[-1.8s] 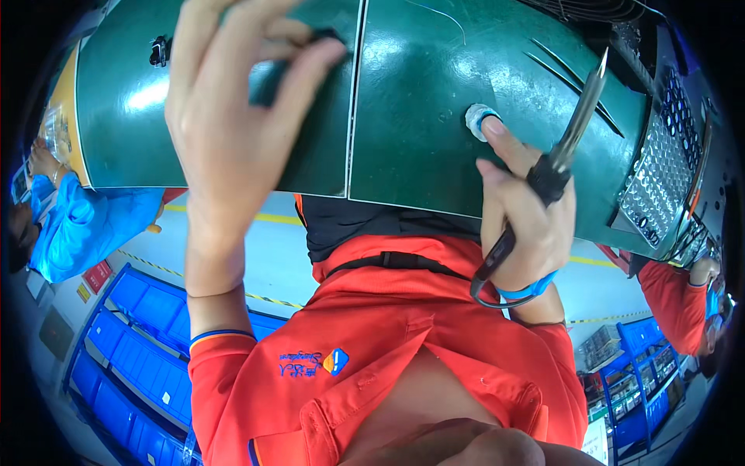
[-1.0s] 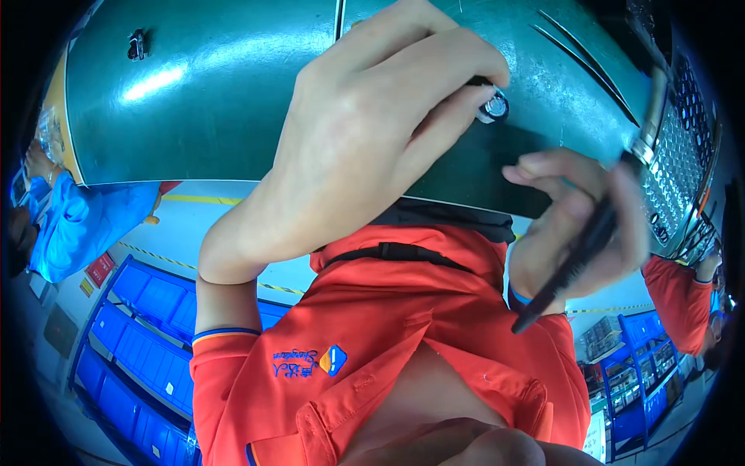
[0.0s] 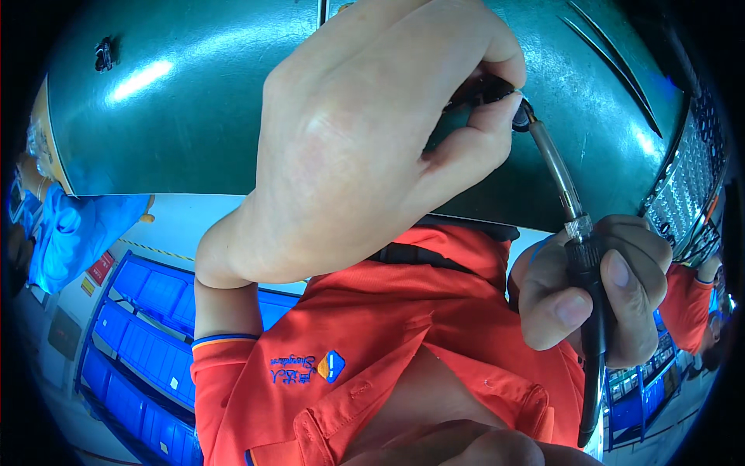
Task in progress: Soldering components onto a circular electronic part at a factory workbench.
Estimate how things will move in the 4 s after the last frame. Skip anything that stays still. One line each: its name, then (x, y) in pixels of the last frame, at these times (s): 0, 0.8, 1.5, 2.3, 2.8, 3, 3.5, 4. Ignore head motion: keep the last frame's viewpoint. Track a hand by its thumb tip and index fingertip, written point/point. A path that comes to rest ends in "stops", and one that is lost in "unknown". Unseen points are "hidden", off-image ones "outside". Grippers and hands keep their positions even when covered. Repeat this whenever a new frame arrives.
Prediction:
soldering iron: (584, 259) (594, 244) (579, 225) (582, 239) (574, 222) (570, 223) (571, 224) (580, 236)
black earbud housing: (487, 90) (466, 79) (475, 73) (474, 79) (484, 78) stops
left hand: (462, 97)/(494, 79) (445, 103)/(475, 85) (438, 105)/(472, 86) (431, 106)/(465, 87) (434, 108)/(471, 88) stops
right hand: (580, 302)/(624, 261) (590, 297)/(628, 245) (584, 272)/(612, 216) (589, 290)/(619, 230) (576, 272)/(608, 215) (569, 272)/(602, 217) (572, 273)/(604, 217) (584, 289)/(617, 232)

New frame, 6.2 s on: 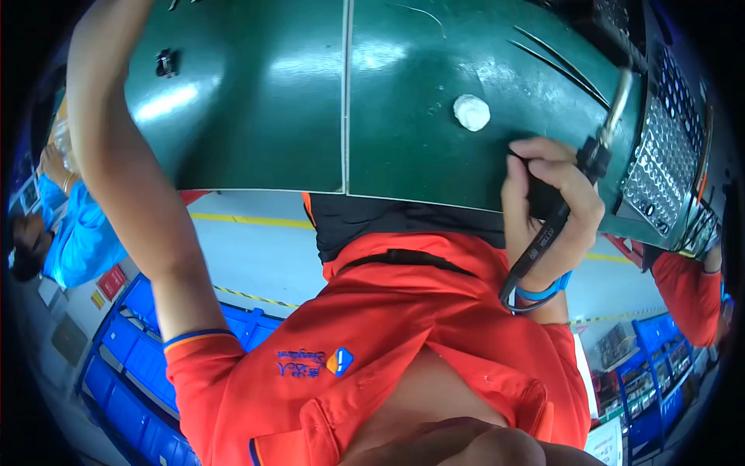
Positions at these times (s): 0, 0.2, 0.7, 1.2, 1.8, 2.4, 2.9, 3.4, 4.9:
soldering iron: (592, 158) (566, 129) (577, 150) (664, 190) (569, 209) (558, 208) (592, 224) (604, 225) (582, 238)
black earbud housing: hidden (397, 89) (454, 159) (457, 96) (465, 106) (461, 103) (458, 100) (460, 72) (455, 89)
round speaker driver in black shell: (514, 153) (476, 108) stops
left hand: outside (394, 103)/(398, 76) (454, 164)/(478, 139) (433, 110)/(454, 84) (443, 107)/(465, 81) (439, 106)/(460, 79) (440, 107)/(461, 79) (431, 108)/(455, 79) (422, 112)/(448, 85)
right hand: (518, 158)/(544, 162) (489, 135)/(491, 137) (487, 170)/(505, 169) (649, 250)/(692, 188) (566, 254)/(599, 200) (555, 255)/(592, 199) (603, 280)/(625, 219) (625, 280)/(639, 216) (596, 297)/(616, 228)

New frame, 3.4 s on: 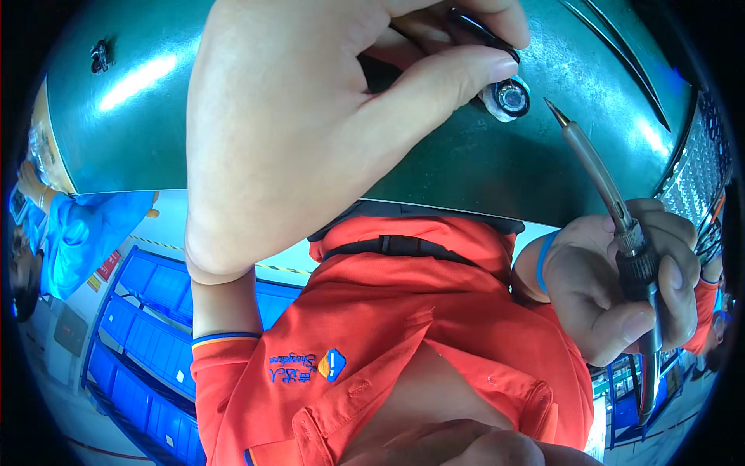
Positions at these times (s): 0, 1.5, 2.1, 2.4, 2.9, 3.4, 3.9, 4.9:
soldering iron: (638, 267) (613, 286) (606, 259) (603, 243) (610, 272) (679, 291) (669, 254) (631, 172)
black earbud housing: (484, 34) (475, 57) (472, 54) (479, 58) (481, 63) (417, 58) (434, 95) hidden
left hand: (437, 81)/(477, 43) (424, 85)/(465, 50) (431, 78)/(473, 44) (433, 76)/(474, 41) (423, 77)/(464, 41) (412, 61)/(447, 27) (450, 98)/(470, 86) unknown
right hand: (644, 336)/(678, 272) (611, 358)/(655, 289) (602, 336)/(646, 263) (600, 335)/(644, 262) (606, 339)/(651, 266) (651, 314)/(674, 300) (666, 231)/(684, 233) (550, 161)/(586, 173)

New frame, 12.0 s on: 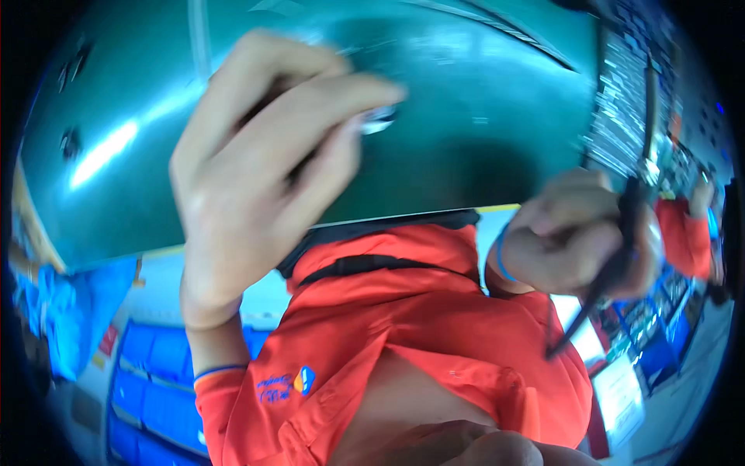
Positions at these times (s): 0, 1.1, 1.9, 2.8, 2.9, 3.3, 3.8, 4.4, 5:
soldering iron: (633, 204) hidden (524, 84) (650, 145) (668, 171) (550, 200) (539, 193) (560, 204) (561, 179)
black earbud housing: hidden hidden (329, 93) (394, 74) (390, 77) (388, 90) (389, 89) (387, 88) (397, 73)
right hand: (599, 242)/(633, 215) (603, 149)/(619, 150) (439, 125)/(433, 106) (640, 192)/(680, 135) (659, 246)/(685, 168) (561, 260)/(592, 186) (546, 250)/(580, 182) (573, 271)/(597, 194) (593, 240)/(591, 159)

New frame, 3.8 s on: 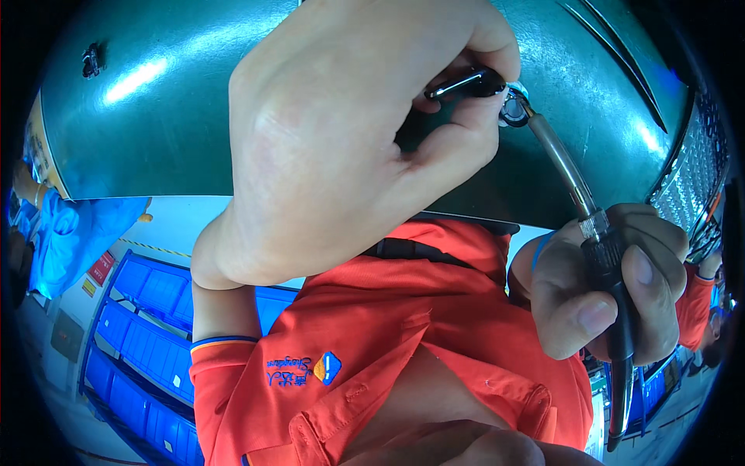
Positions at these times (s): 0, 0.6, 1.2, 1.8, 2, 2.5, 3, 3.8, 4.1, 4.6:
soldering iron: (603, 254) (616, 269) (624, 244) (622, 234) (621, 234) (631, 280) (651, 235) (662, 197) (653, 161) (653, 170)
black earbud housing: (471, 83) (470, 81) (486, 68) (488, 67) (487, 68) (445, 70) (416, 54) (399, 48) hidden hidden
round speaker driver in black shell: (514, 108) (514, 108) (514, 108) (514, 108) (514, 108) (514, 108) (514, 108) (477, 70) hidden hidden
left hand: (454, 72)/(485, 48) (448, 72)/(479, 47) (445, 69)/(476, 47) (445, 63)/(482, 40) (436, 63)/(472, 39) (421, 74)/(454, 49) (419, 67)/(456, 38) (380, 29)/(428, 9) unknown
right hand: (590, 314)/(644, 259) (606, 339)/(652, 273) (631, 313)/(660, 237) (624, 296)/(660, 223) (627, 294)/(660, 215) (616, 337)/(674, 275) (691, 257)/(701, 262) (605, 175)/(635, 192) (574, 146)/(609, 157) (576, 155)/(609, 167)

